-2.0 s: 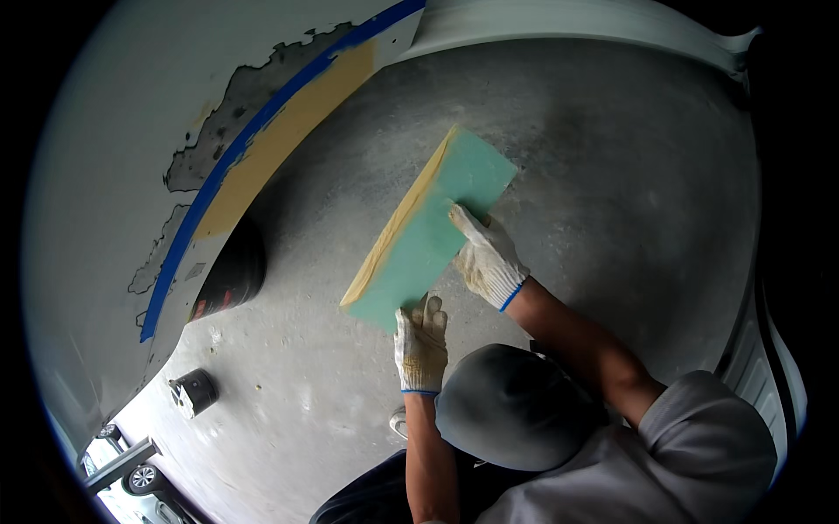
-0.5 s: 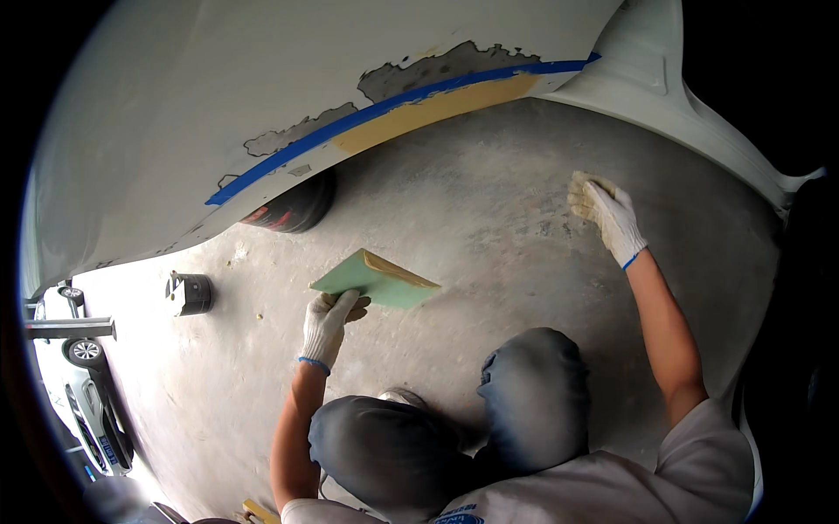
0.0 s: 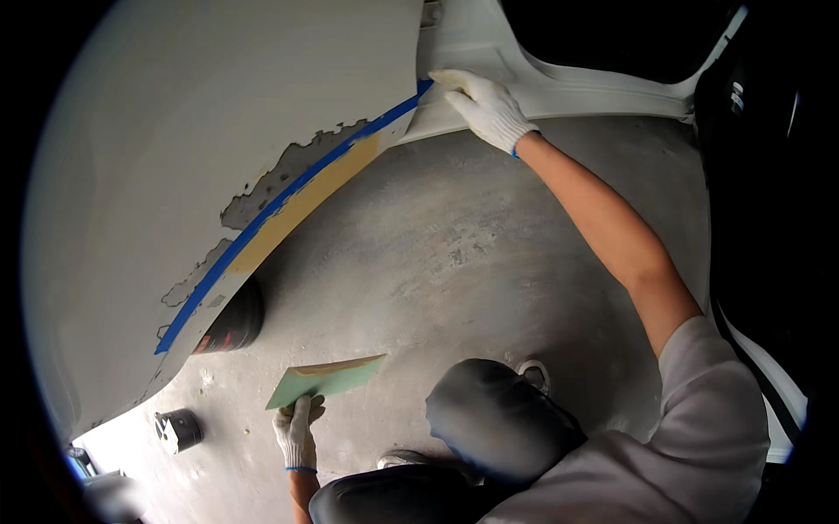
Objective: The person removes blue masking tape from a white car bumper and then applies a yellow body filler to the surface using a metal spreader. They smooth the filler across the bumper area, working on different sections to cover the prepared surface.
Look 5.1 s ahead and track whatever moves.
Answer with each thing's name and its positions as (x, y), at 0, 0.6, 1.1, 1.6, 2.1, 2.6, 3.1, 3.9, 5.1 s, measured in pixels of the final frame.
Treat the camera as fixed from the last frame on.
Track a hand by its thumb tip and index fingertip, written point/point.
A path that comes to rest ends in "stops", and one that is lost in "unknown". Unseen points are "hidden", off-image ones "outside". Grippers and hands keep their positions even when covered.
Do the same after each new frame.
green plastic spreader: (325, 380) (325, 385) (318, 392) (284, 432) (289, 469) (281, 507) outside (251, 512) outside
blue masking tape strip: (269, 210) (268, 213) (248, 234) (262, 222) (207, 399) (197, 470) (255, 430) (415, 310) (455, 293)
left hand: (303, 398)/(303, 393) (300, 405)/(300, 398) (296, 411)/(296, 405) (284, 450)/(282, 441) (278, 501)/(276, 494) outside outside outside outside
right hand: (451, 92)/(439, 76) (425, 103)/(427, 99) (414, 176)/(424, 175) (335, 470)/(345, 450) outside unknown

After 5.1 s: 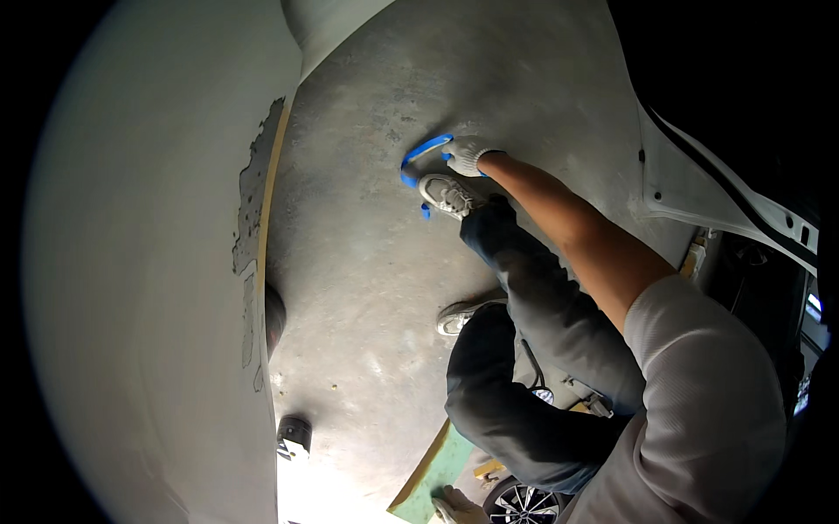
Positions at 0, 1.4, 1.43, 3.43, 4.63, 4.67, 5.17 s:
green plastic spreader: (435, 472) (433, 480) (434, 480) outside (275, 476) (275, 476) (279, 490)
blue masking tape strip: (408, 162) (459, 191) (457, 190) hidden (546, 159) stops
metal spreader: hidden hidden hidden outside (295, 460) (295, 461) (310, 512)
metal spreader: hidden hidden hidden hidden (302, 432) (301, 433) (314, 506)
left hand: (443, 490)/(441, 485) (442, 508)/(439, 500) (443, 507)/(439, 499) outside (293, 484)/(291, 481) (292, 484)/(291, 481) (292, 497)/(295, 490)
right hand: (452, 160)/(447, 153) (473, 190)/(468, 174) (471, 192)/(466, 176) outside (299, 431)/(300, 424) (300, 431)/(301, 426) (319, 506)/(317, 504)

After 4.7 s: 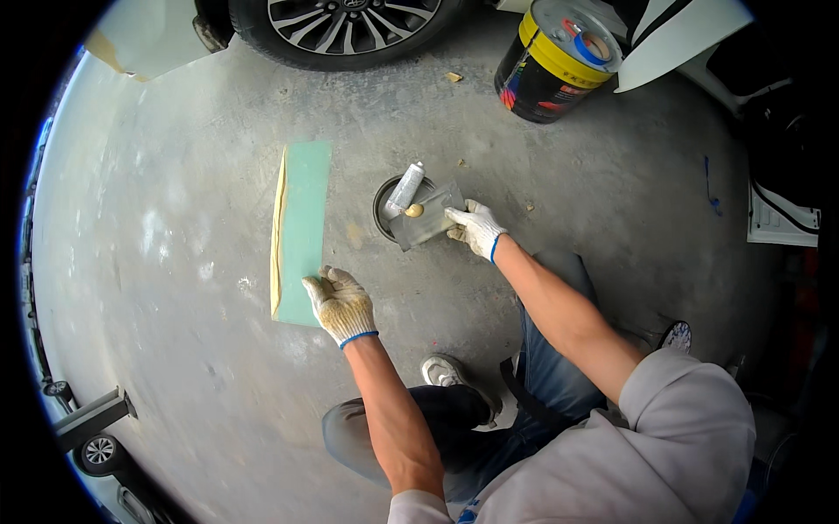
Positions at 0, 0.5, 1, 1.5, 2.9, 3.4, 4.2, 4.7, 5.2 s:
green plastic spreader: (302, 232) (312, 245) (348, 246) (376, 245) (483, 302) (407, 227) (481, 201) (402, 209) (417, 206)
metal spreader: (425, 216) (397, 299) (383, 326) (416, 393) (476, 416) (376, 375) (410, 366) (392, 295) (400, 275)
metal spreader: (433, 219) (414, 297) (489, 241) (472, 151) (408, 221) (591, 153) (406, 277) (555, 292) (564, 253)
left hand: (302, 281)/(311, 271) (311, 277)/(332, 272) (297, 280)/(323, 281) (309, 319)/(335, 329) (438, 297)/(427, 285) (339, 274)/(335, 283) (330, 268)/(346, 243) (366, 241)/(368, 243) (358, 265)/(376, 253)
right hand: (448, 209)/(451, 207) (435, 301)/(444, 287) (534, 254)/(526, 236) (480, 120)/(473, 125) (403, 183)/(403, 185) (606, 118)/(591, 117) (393, 242)/(392, 242) (557, 265)/(541, 261) (567, 229)/(555, 222)

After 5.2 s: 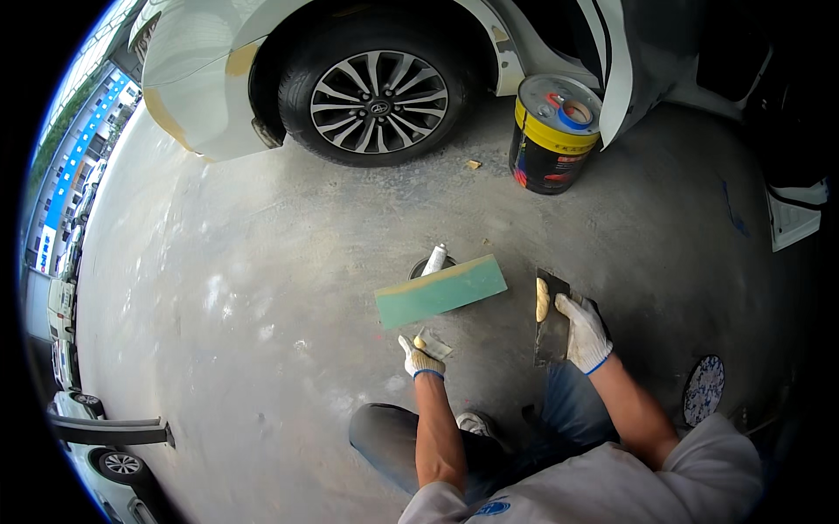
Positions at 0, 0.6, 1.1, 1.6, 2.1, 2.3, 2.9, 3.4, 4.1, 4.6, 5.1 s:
metal spreader: (431, 345) (498, 322) (623, 297) (694, 229) (695, 189) (693, 179) (696, 178) (685, 175) (675, 138) (672, 127) (659, 118)
metal spreader: (554, 318) (534, 281) (646, 256) (715, 221) (701, 211) (697, 202) (692, 193) (701, 162) (689, 200) (705, 146) (680, 172)
left hand: (397, 336)/(413, 326) (435, 315)/(448, 301) (605, 292)/(599, 282) (688, 186)/(683, 186) (693, 175)/(687, 174) (692, 174)/(687, 168) (697, 169)/(687, 163) (680, 153)/(676, 154) (681, 111)/(665, 113) (676, 104)/(658, 104) (668, 96)/(649, 97)
right hand: (556, 297)/(546, 293) (542, 273)/(535, 271) (663, 249)/(656, 244) (724, 242)/(714, 222) (712, 207)/(706, 203) (706, 196)/(699, 193) (700, 188)/(690, 186) (705, 167)/(700, 160) (693, 193)/(687, 190) (703, 154)/(704, 145) (683, 178)/(679, 166)

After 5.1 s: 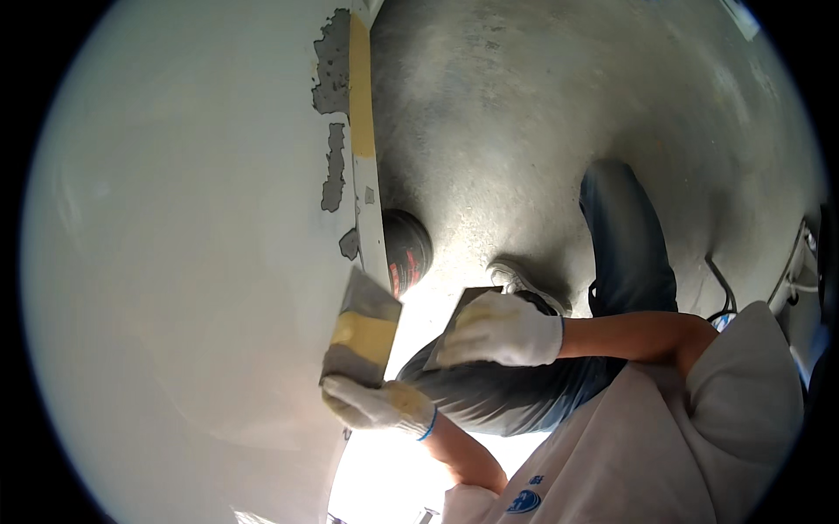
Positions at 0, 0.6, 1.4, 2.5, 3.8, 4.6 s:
metal spreader: (363, 333) (388, 385) (391, 399) (414, 367) (423, 373) (423, 379)
metal spreader: (465, 321) (386, 190) (374, 192) (418, 305) (370, 215) (376, 221)
left hand: (326, 381)/(328, 363) (366, 417)/(342, 423) (369, 423)/(376, 423) (363, 382)/(371, 377) (383, 408)/(390, 395) (384, 412)/(401, 401)
right hand: (468, 348)/(449, 345) (393, 199)/(385, 187) (381, 208)/(375, 195) (424, 310)/(400, 296) (385, 247)/(369, 261) (389, 252)/(374, 263)

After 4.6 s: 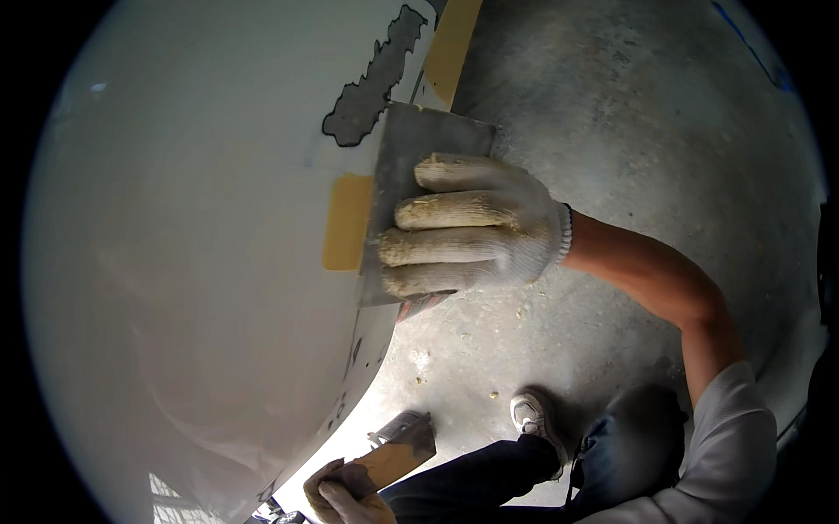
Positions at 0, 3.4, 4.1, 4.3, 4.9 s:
metal spreader: (391, 457) (300, 515) outside outside outside
metal spreader: (422, 203) (538, 485) (456, 281) (455, 287) (454, 305)
left hand: (318, 481)/(348, 472) outside/(263, 516) outside outside outside
right hand: (420, 263)/(389, 273) (542, 502)/(534, 459) (444, 268)/(421, 223) (427, 236)/(425, 222) (422, 298)/(418, 285)

